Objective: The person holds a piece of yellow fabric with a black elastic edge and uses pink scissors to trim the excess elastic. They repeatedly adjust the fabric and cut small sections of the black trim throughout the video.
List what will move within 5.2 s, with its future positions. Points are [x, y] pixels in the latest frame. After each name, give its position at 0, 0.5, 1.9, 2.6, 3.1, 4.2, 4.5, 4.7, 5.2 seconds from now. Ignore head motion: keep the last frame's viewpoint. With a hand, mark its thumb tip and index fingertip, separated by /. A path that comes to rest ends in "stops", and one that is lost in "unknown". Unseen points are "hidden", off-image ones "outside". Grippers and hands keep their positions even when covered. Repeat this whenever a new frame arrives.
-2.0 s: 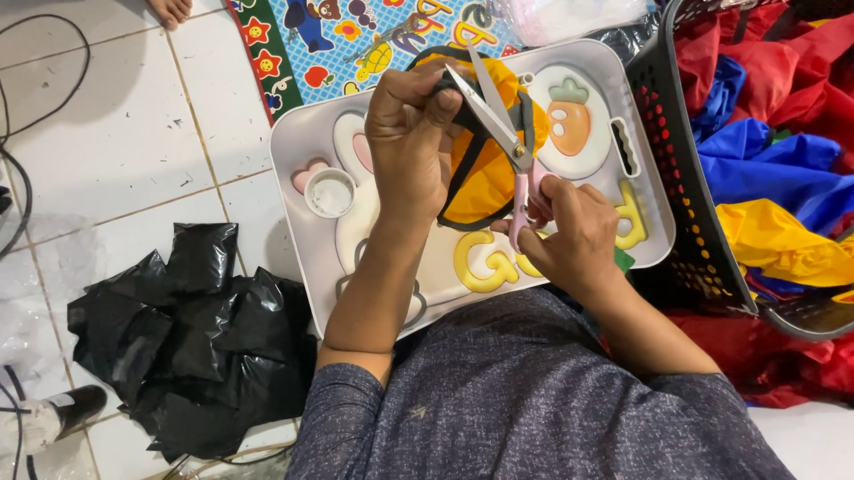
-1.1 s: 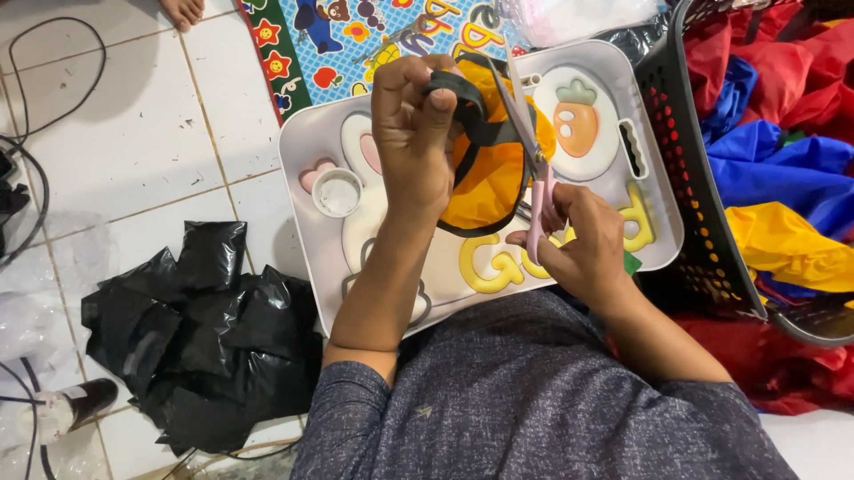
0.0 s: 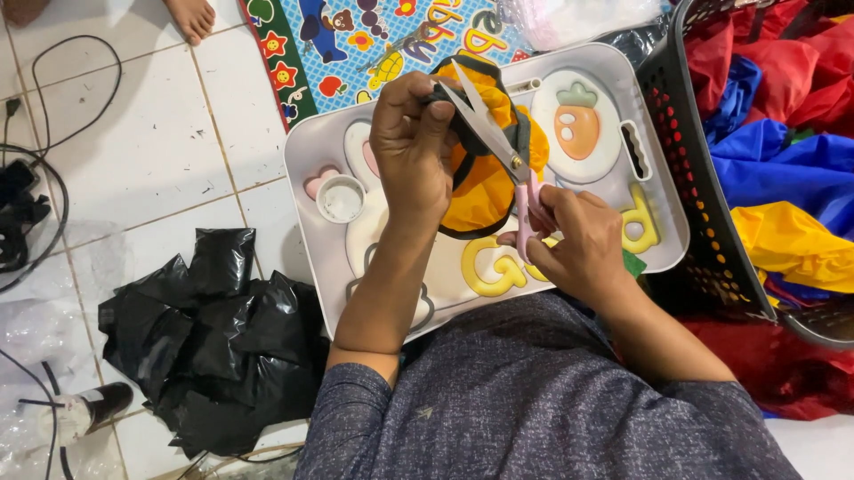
yellow fabric with black elastic edge: [486, 155] [489, 154] [431, 149] [439, 154] [462, 162] [484, 187] [490, 193] [492, 196] [497, 195]
pink-handled scissors: [516, 163] [518, 163] [568, 149] [544, 146] stops
left hand: [444, 109]/[429, 89] [448, 113]/[430, 89] [384, 98]/[365, 86] [414, 115]/[419, 93] [448, 139]/[453, 83] [461, 124]/[460, 143] [482, 158]/[482, 135] [469, 156]/[473, 159] [462, 165]/[483, 155]
right hand: [506, 228]/[539, 201] [515, 221]/[542, 204] [593, 203]/[598, 170] [576, 180]/[577, 151] [471, 158]/[496, 136] [503, 149]/[499, 152] [507, 157]/[500, 161] [508, 154]/[501, 158] [510, 153]/[502, 152]

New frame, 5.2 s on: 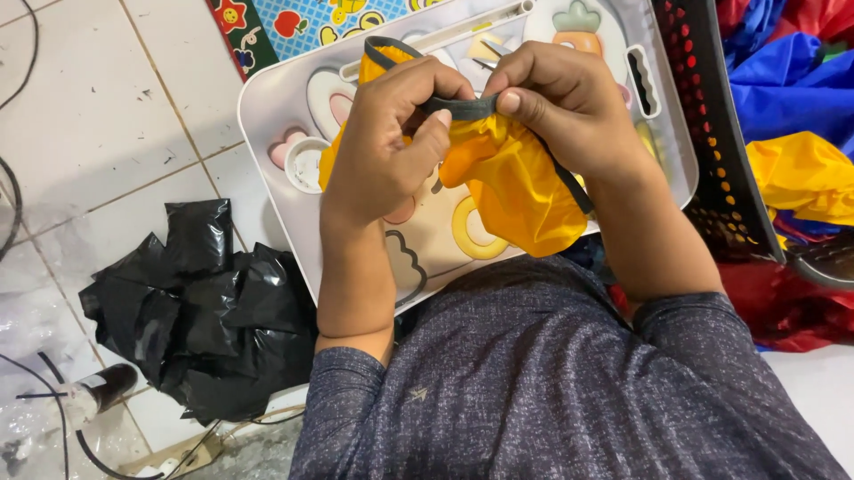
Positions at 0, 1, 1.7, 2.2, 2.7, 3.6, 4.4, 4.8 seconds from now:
yellow fabric with black elastic edge: [488, 157] [494, 180] [502, 169] [471, 119] [485, 147] [456, 137] [421, 161] [393, 178]
left hand: [442, 126]/[468, 111] [477, 112]/[488, 111] [476, 121]/[480, 103] [430, 90]/[444, 45] [435, 93]/[427, 109] [322, 64]/[331, 82] [363, 87]/[359, 105] [283, 109]/[315, 122]
right hand: [504, 100]/[494, 99] [515, 113]/[501, 116] [516, 104]/[503, 102] [533, 103]/[532, 102] [544, 132]/[552, 124] [619, 101]/[618, 93] [516, 152]/[526, 162] [496, 192]/[498, 191]

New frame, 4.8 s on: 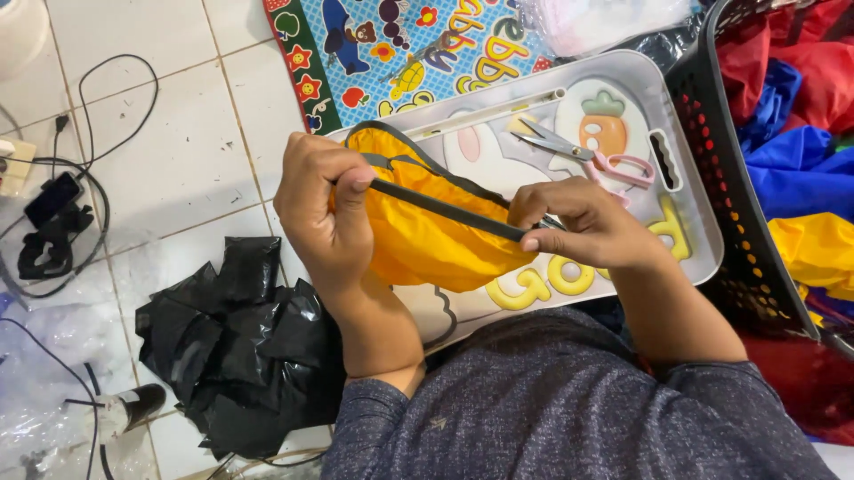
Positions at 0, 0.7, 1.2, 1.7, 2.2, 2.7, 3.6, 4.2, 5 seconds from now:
yellow fabric with black elastic edge: [434, 224] [432, 248] [477, 260] [497, 273] [535, 221] [529, 220] [506, 225] [515, 220] [516, 215]
left hand: [363, 165]/[380, 176] [319, 165]/[352, 189] [461, 253]/[452, 204] [426, 226]/[417, 242] [429, 199]/[412, 218] [435, 186]/[425, 196] [504, 189]/[495, 179] [505, 198]/[489, 187] [490, 186]/[487, 171]
right hand: [518, 244]/[521, 244] [515, 255]/[516, 262] [515, 253]/[510, 259] [550, 217]/[546, 226] [628, 130]/[623, 131] [606, 175]/[602, 126] [521, 188]/[535, 165] [525, 187]/[540, 168] [542, 169]/[552, 154]

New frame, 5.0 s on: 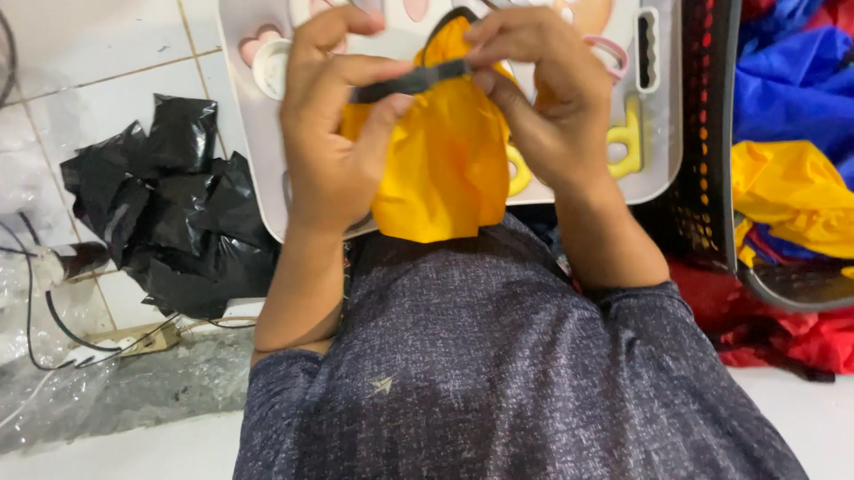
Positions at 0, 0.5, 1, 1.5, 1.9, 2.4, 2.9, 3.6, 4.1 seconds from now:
yellow fabric with black elastic edge: [438, 140] [350, 127] [428, 123] [409, 137] [409, 158] [413, 153] [412, 144] [402, 149] [399, 148]
pink-handled scissors: [550, 27] [550, 27] [562, 0] [548, 28] [512, 77] [484, 127] [469, 127] [485, 134] [474, 129]
left hand: [405, 95]/[398, 72] [225, 96]/[209, 68] [385, 80]/[358, 39] [380, 85]/[366, 65] [385, 106]/[369, 91] [384, 100]/[367, 82] [389, 97]/[367, 84] [376, 98]/[362, 80] [374, 96]/[366, 83]
right hand: [487, 73]/[497, 54] [609, 141]/[633, 109] [575, 67]/[584, 30] [586, 92]/[598, 60] [562, 170]/[559, 116] [531, 186]/[554, 143] [520, 184]/[541, 150] [547, 176]/[562, 155] [539, 171]/[561, 152]

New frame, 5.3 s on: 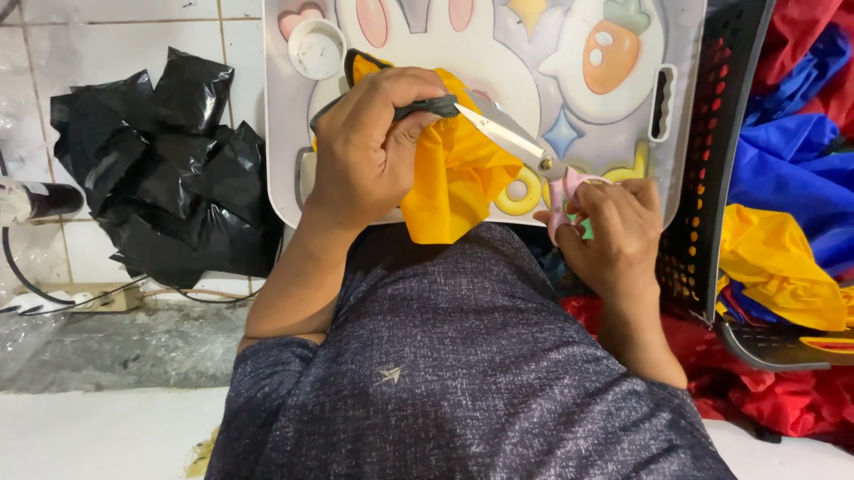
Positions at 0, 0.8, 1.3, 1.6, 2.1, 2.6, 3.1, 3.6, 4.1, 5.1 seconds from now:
yellow fabric with black elastic edge: [451, 157] [446, 160] [451, 164] [445, 161] [445, 166] [434, 171] [435, 171] [432, 151] [456, 142] [471, 121]
pink-handled scissors: [547, 164] [511, 168] [543, 172] [526, 182] [530, 177] [536, 171] [554, 160] [634, 108] [624, 132] [632, 127]
left hand: [435, 110]/[432, 94] [429, 115]/[428, 102] [438, 116]/[436, 101] [428, 110]/[426, 96] [434, 117]/[434, 102] [431, 116]/[432, 108] [429, 118]/[430, 109] [429, 89]/[425, 60] [448, 47]/[459, 35] [448, 21]/outside
right hand: [550, 204]/[574, 198] [509, 212]/[529, 204] [520, 229]/[561, 202] [525, 230]/[550, 209] [523, 212]/[552, 209] [534, 207]/[559, 199] [539, 204]/[567, 196] [621, 189]/[642, 162] [631, 193]/[647, 173] [636, 182]/[642, 177]

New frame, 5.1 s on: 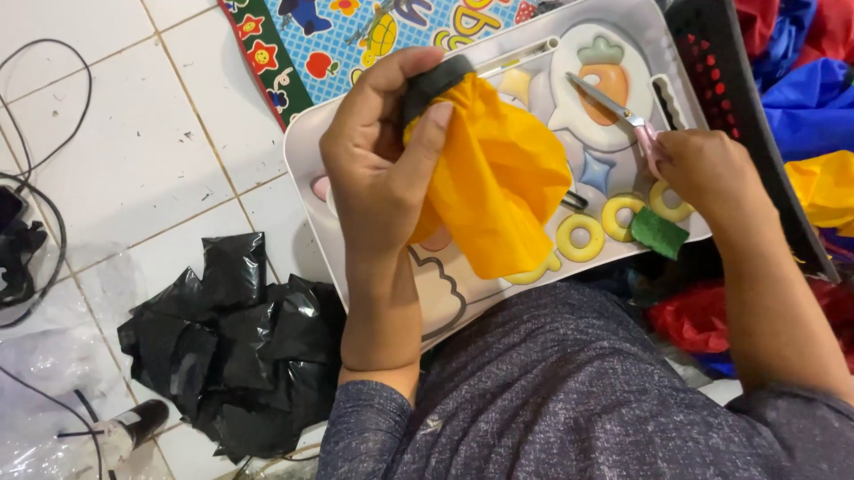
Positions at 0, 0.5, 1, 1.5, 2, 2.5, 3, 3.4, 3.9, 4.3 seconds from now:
yellow fabric with black elastic edge: [487, 167] [507, 164] [509, 164] [528, 172] [523, 190] [518, 198] [519, 199] [522, 197] [517, 200] [519, 191]
pink-handled scissors: [632, 119] [636, 113] [668, 110] [619, 152] [598, 162] [605, 167] [605, 170] [603, 164] [597, 165] [632, 152]
left hand: [443, 111]/[431, 63] [487, 123]/[474, 86] [484, 112]/[483, 92] [514, 115]/[491, 109] [506, 123]/[501, 108] [506, 132]/[503, 119] [502, 136]/[503, 123] [506, 132]/[507, 118] [502, 138]/[506, 124] [503, 127]/[505, 114]
right hand: [663, 160]/[666, 155] [662, 149]/[674, 148] [639, 159]/[673, 143] [596, 196]/[650, 172] [613, 204]/[641, 183] [612, 203]/[652, 187] [614, 200]/[649, 191] [603, 198]/[638, 180] [600, 194]/[634, 181] [600, 201]/[645, 176]

